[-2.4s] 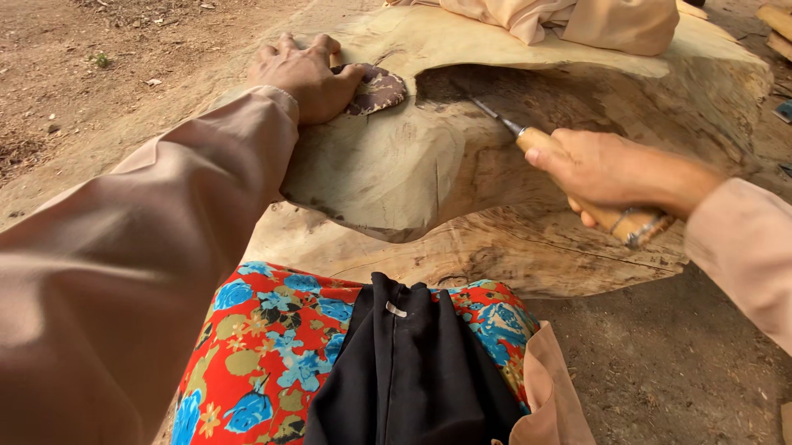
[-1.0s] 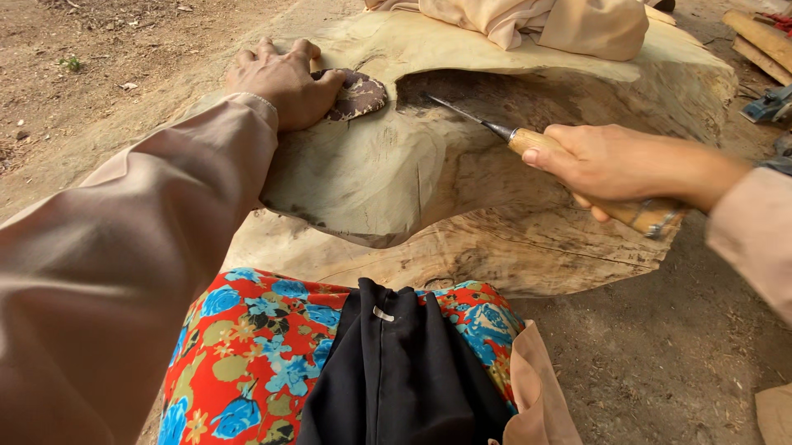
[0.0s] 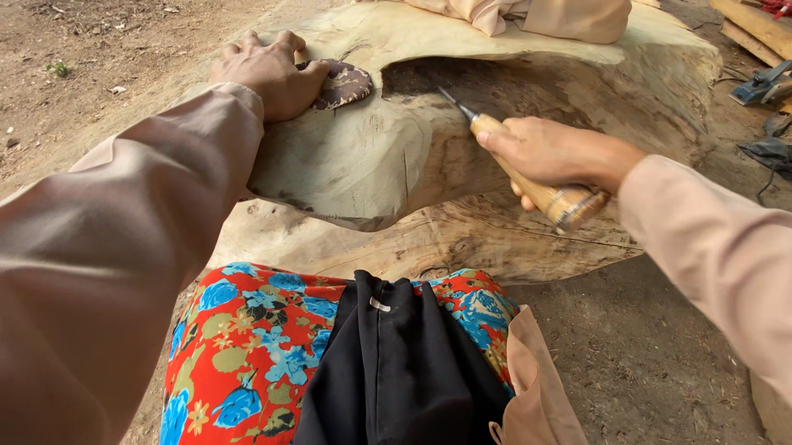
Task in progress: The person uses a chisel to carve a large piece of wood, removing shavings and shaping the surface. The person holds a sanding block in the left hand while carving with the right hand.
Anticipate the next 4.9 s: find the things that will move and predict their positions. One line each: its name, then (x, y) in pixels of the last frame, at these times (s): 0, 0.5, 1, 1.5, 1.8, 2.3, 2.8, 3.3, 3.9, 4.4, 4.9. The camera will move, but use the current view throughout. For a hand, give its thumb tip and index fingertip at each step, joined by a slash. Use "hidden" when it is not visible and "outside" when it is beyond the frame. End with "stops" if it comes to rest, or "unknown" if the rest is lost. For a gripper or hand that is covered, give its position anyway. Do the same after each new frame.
wooden-handled chisel: (497, 138) (507, 143) (518, 126) (508, 110) (517, 106) (516, 113) (505, 112) (527, 93) (515, 105) (515, 105) (516, 121)
right hand: (479, 131)/(512, 160) (490, 135)/(508, 166) (498, 142)/(505, 134) (478, 89)/(492, 135) (489, 92)/(502, 132) (490, 99)/(502, 139) (490, 100)/(509, 130) (496, 97)/(520, 120) (484, 87)/(496, 132) (495, 101)/(522, 121) (501, 123)/(530, 148)

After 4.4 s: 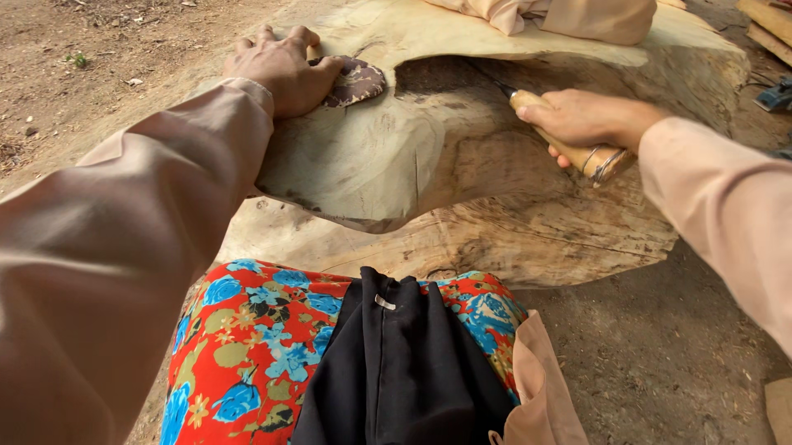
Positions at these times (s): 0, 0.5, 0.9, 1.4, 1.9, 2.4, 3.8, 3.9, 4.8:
wooden-handled chisel: (535, 111) (534, 127) (529, 132) (545, 133) (529, 132) (546, 131) (517, 119) (522, 114) (526, 122)
left hand: (347, 59)/(317, 35) (346, 63)/(315, 37) (346, 59)/(316, 34) (349, 59)/(317, 36) (344, 61)/(315, 37) (338, 58)/(281, 34) (339, 54)/(280, 28) (340, 54)/(281, 26) (341, 52)/(283, 23)
right hand: (514, 107)/(541, 128) (519, 129)/(548, 156) (515, 117)/(531, 158) (517, 122)/(546, 161) (505, 149)/(520, 158) (542, 136)/(567, 149) (511, 93)/(506, 140) (512, 85)/(500, 135) (515, 90)/(500, 137)

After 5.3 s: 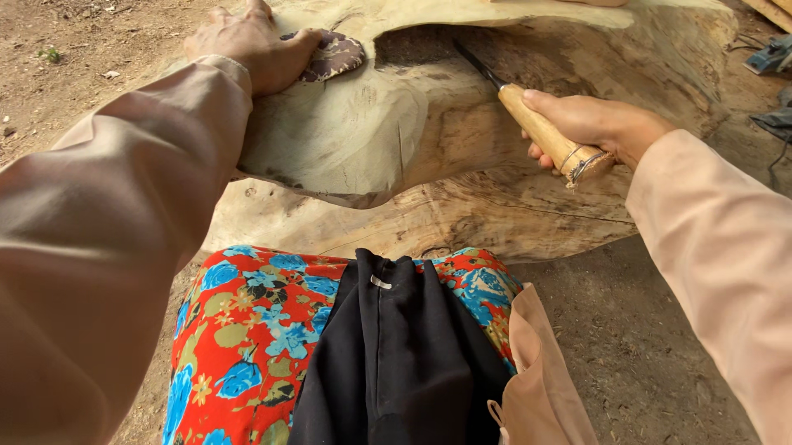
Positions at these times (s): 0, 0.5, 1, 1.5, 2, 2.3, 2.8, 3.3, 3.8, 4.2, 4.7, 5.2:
wooden-handled chisel: (522, 109) (540, 125) (533, 102) (550, 90) (576, 83) (575, 87) (570, 93) (552, 80) (548, 94) (521, 106) (525, 92) (536, 93)
left hand: (317, 36)/(261, 6) (323, 34)/(272, 15) (322, 35)/(261, 10) (319, 38)/(259, 13) (325, 35)/(277, 30) (326, 35)/(281, 39) (326, 32)/(293, 47) (325, 36)/(269, 15) (323, 36)/(262, 9) (323, 35)/(263, 11) (320, 33)/(263, 4) (324, 32)/(267, 6)
right hand: (513, 89)/(513, 140) (532, 128)/(547, 142) (523, 95)/(545, 128) (536, 84)/(558, 110) (536, 86)/(563, 110) (548, 89)/(571, 110) (542, 90)/(560, 113) (537, 80)/(563, 101) (536, 89)/(567, 124) (509, 93)/(535, 131) (522, 88)/(547, 114) (521, 82)/(547, 117)

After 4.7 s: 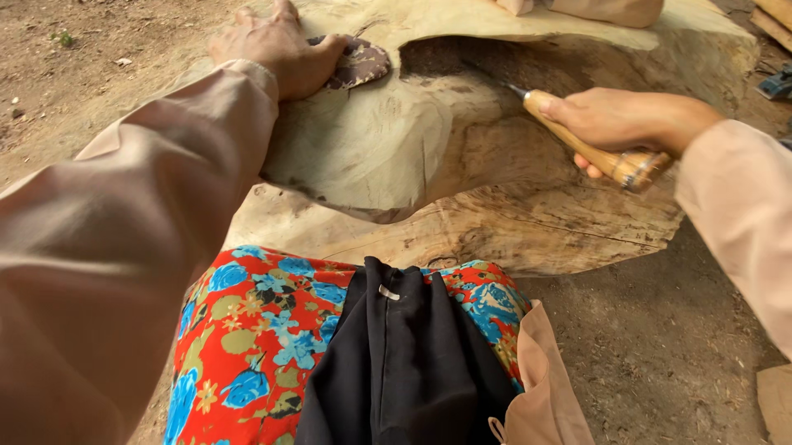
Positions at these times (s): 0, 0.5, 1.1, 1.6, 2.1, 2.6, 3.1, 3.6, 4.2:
wooden-handled chisel: (546, 110) (557, 112) (547, 117) (537, 106) (543, 114) (583, 101) (566, 102) (547, 106) (578, 103)
right hand: (543, 107)/(566, 133) (543, 101)/(566, 136) (532, 105)/(555, 150) (536, 95)/(564, 140) (535, 95)/(569, 139) (555, 97)/(588, 129) (543, 100)/(594, 138) (536, 100)/(591, 149) (557, 105)/(600, 139)

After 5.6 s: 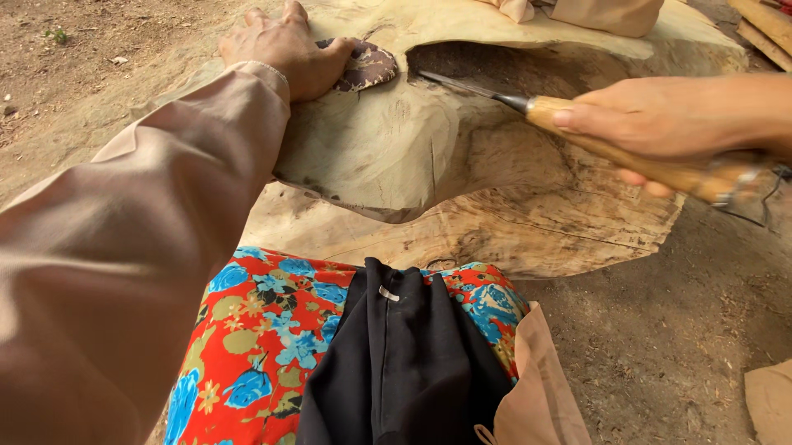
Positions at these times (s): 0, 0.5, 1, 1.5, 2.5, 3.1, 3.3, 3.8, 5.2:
wooden-handled chisel: (563, 119) (566, 130) (557, 114) (565, 107) (521, 141) (525, 137) (515, 136) (518, 137) (524, 145)
left hand: (351, 44)/(292, 13) (351, 47)/(290, 18) (353, 45)/(292, 17) (353, 46)/(294, 18) (345, 43)/(289, 13) (348, 41)/(290, 7) (348, 42)/(290, 5) (350, 41)/(292, 11) (352, 38)/(304, 36)
right hand: (555, 122)/(582, 145) (561, 132)/(578, 156) (557, 110)/(596, 145) (562, 106)/(595, 128) (512, 127)/(529, 167) (515, 128)/(528, 171) (514, 119)/(527, 170) (510, 125)/(520, 168) (517, 134)/(518, 170)

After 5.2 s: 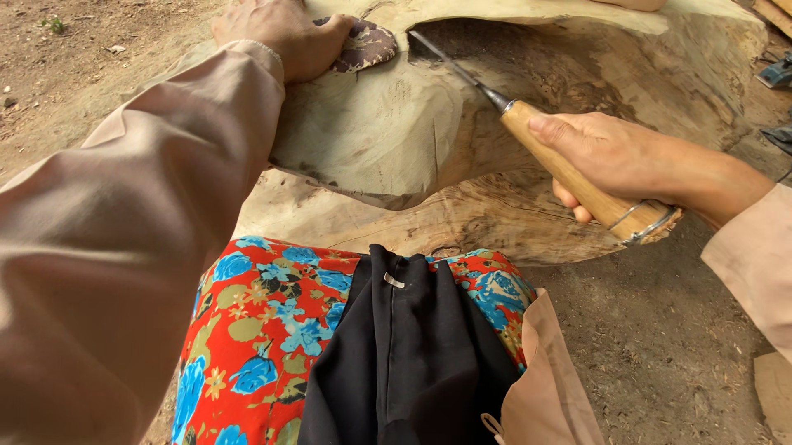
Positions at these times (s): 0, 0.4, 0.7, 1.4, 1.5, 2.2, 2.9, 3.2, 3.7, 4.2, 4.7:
wooden-handled chisel: (532, 130) (541, 129) (533, 118) (526, 112) (529, 120) (529, 114) (563, 78) (567, 79) (553, 80) (538, 120) (525, 120)
left hand: (352, 20)/(302, 20) (350, 19)/outside (354, 21)/outside (348, 21)/outside (349, 21)/outside (349, 20)/outside (345, 22)/outside (350, 22)/outside (351, 22)/outside (352, 21)/outside (353, 18)/outside
right hand: (525, 119)/(525, 156) (531, 117)/(539, 157) (529, 94)/(543, 158) (525, 97)/(540, 148) (521, 106)/(532, 143) (532, 101)/(550, 140) (551, 77)/(578, 114) (548, 81)/(581, 111) (536, 69)/(564, 117) (534, 105)/(551, 157) (527, 103)/(539, 162)

